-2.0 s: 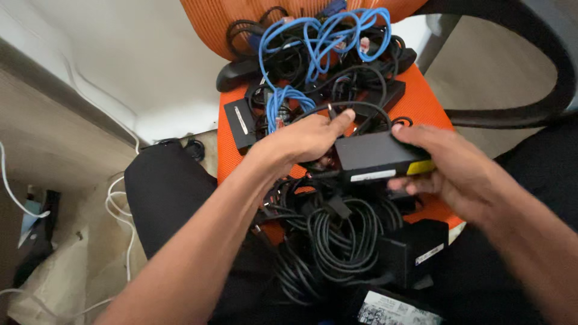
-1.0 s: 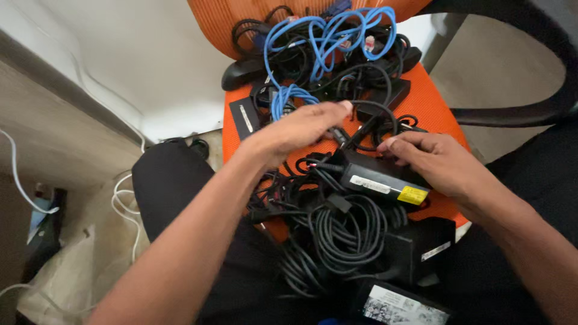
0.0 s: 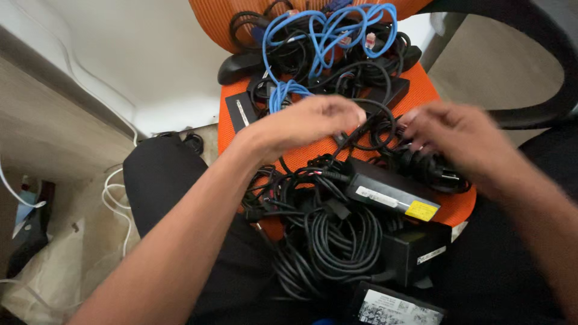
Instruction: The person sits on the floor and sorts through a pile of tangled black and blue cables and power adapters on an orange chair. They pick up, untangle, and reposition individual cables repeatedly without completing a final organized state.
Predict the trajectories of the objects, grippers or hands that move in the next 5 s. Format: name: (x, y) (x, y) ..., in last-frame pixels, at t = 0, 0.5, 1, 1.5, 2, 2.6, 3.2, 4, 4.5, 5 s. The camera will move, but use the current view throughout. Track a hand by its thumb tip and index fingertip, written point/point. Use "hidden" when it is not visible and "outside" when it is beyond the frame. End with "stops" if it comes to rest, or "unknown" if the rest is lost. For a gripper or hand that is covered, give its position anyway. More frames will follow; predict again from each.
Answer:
black power adapter with yellow sticker: (392, 191) (392, 191) (392, 191) (388, 186) (387, 185) (384, 177) stops
black power cord with three-prong plug: (440, 172) (434, 169) (455, 147) (477, 146) (494, 124) (505, 81) (426, 93) (389, 79) (386, 87) (381, 73)
small black cable bundle with white tie: (406, 155) (406, 155) (415, 148) (427, 145) (434, 120) (413, 73) hidden hidden hidden (375, 113)
left hand: (364, 119)/(365, 118) (398, 152)/(393, 138) (389, 142)/(384, 132) (395, 161)/(396, 155) (400, 163)/(402, 136) (393, 123)/(381, 101) (403, 85)/(393, 82) (382, 92)/(371, 104) (381, 64)/(383, 88) (392, 74)/(375, 69)
right hand: (416, 120)/(406, 124) (398, 136)/(407, 135) (446, 89)/(443, 99) (472, 89)/(461, 102) (525, 58)/(487, 63) (533, 84)/(525, 46) (462, 71)/(427, 71) (406, 87)/(404, 60) (403, 84)/(394, 68) (402, 73)/(408, 53)

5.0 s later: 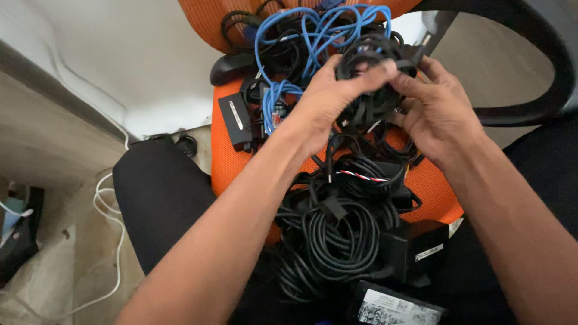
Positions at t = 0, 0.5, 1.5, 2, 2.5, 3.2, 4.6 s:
black power cord with three-prong plug: (375, 74) (420, 30) (376, 42) (401, 27) (412, 19) (394, 33) (377, 34)
small black cable bundle with white tie: (368, 113) (380, 107) stops
left hand: (384, 74)/(368, 69) (377, 54)/(377, 58) outside/(379, 37) (346, 20)/(322, 21) (374, 8)/(376, 19) (372, 37)/(358, 56) (373, 52)/(367, 45)
right hand: (394, 72)/(400, 52) (429, 39)/(451, 29) (411, 45)/(403, 40) (433, 22)/(427, 21) (431, 30)/(460, 12) (401, 55)/(422, 28) (416, 40)/(421, 31)

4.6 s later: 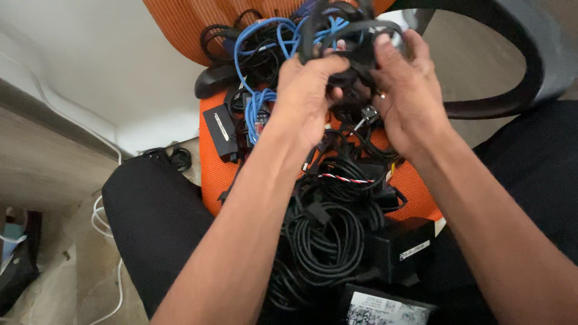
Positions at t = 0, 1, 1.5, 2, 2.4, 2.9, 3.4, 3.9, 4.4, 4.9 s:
black power cord with three-prong plug: (345, 41) (307, 47) (330, 34) (331, 38) (337, 36) (331, 40) (320, 35) (290, 34) (295, 35) (297, 35)
left hand: (343, 59)/(337, 52) (298, 53)/(298, 55) (329, 44)/(319, 24) (329, 51)/(318, 30) (340, 53)/(336, 37) (321, 29)/(316, 3) (276, 15)/(297, 22) (210, 14)/(228, 25) (223, 13)/(234, 16) (217, 22)/(242, 37)
right hand: (382, 45)/(388, 35) (338, 102)/(336, 63) (342, 73)/(326, 45) (338, 73)/(331, 61) (345, 74)/(344, 58) (357, 63)/(359, 40) (369, 23)/outside (452, 15)/(429, 2) (393, 13)/outside (374, 34)/(363, 29)

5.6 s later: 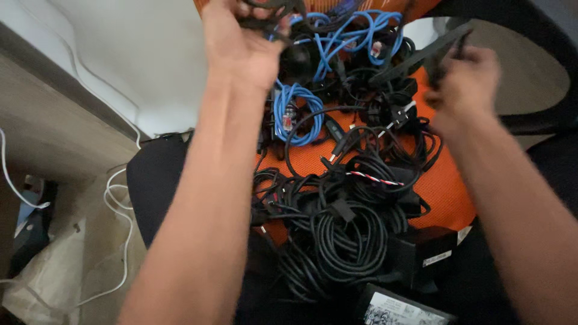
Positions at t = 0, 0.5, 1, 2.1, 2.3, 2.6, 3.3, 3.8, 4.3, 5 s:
black power cord with three-prong plug: (289, 16) (308, 10) (342, 17) (356, 36) (348, 44) (345, 49) (311, 28) (317, 52) (306, 62) (295, 48)
left hand: outside/(234, 11) outside/(265, 9) outside (332, 20)/(327, 9) (299, 12)/outside (321, 8)/(323, 5) outside outside/(272, 22) outside/(245, 26) outside/(169, 10)
right hand: (454, 60)/(458, 45) (408, 14)/outside (401, 5)/(399, 4) outside/(416, 2) outside/(412, 13) outside/(445, 15) outside/(433, 10) (361, 30)/(348, 52) (351, 31)/(334, 53) (393, 38)/(378, 39)

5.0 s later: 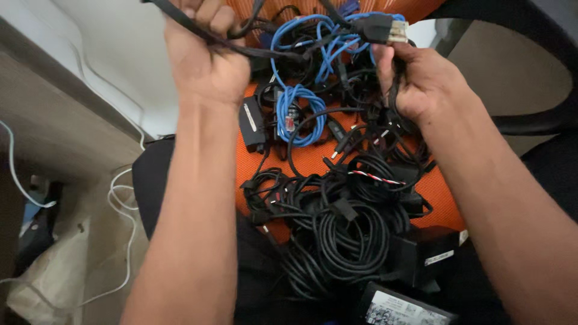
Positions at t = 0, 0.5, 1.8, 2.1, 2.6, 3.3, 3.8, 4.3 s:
black power cord with three-prong plug: (298, 50) (293, 24) (375, 94) (385, 71) (252, 99) (271, 110) (286, 22) (250, 53)
left hand: outside/(175, 12) outside (364, 113)/(358, 105) (397, 55)/(401, 51) (196, 50)/(194, 36) (252, 56)/(242, 68) (318, 23)/(319, 14) (214, 4)/outside
right hand: (394, 39)/(380, 40) (414, 12)/(400, 26) outside/(471, 8) outside outside/(473, 13) (386, 5)/(383, 21) (315, 43)/(304, 28) (372, 57)/(370, 42)

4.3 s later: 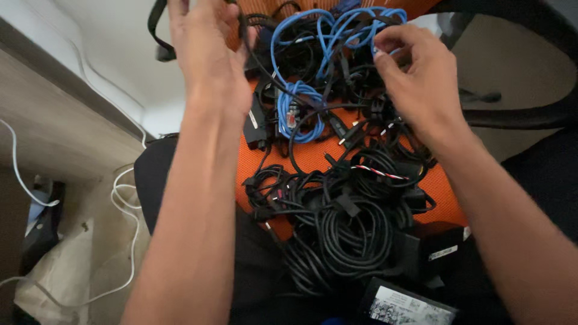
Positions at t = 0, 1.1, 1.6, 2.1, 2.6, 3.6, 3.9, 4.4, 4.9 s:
black power cord with three-prong plug: (248, 45) (379, 43) (266, 20) (307, 5) (310, 59) (307, 85) (323, 103) (270, 59) (316, 88)
left hand: outside outside/(377, 35) unknown
right hand: (372, 49)/(371, 35) outside (343, 46)/(337, 47) outside/(373, 12) (350, 48)/(349, 65) outside (345, 32)/(357, 40) (304, 123)/(298, 108) (349, 40)/(364, 18)

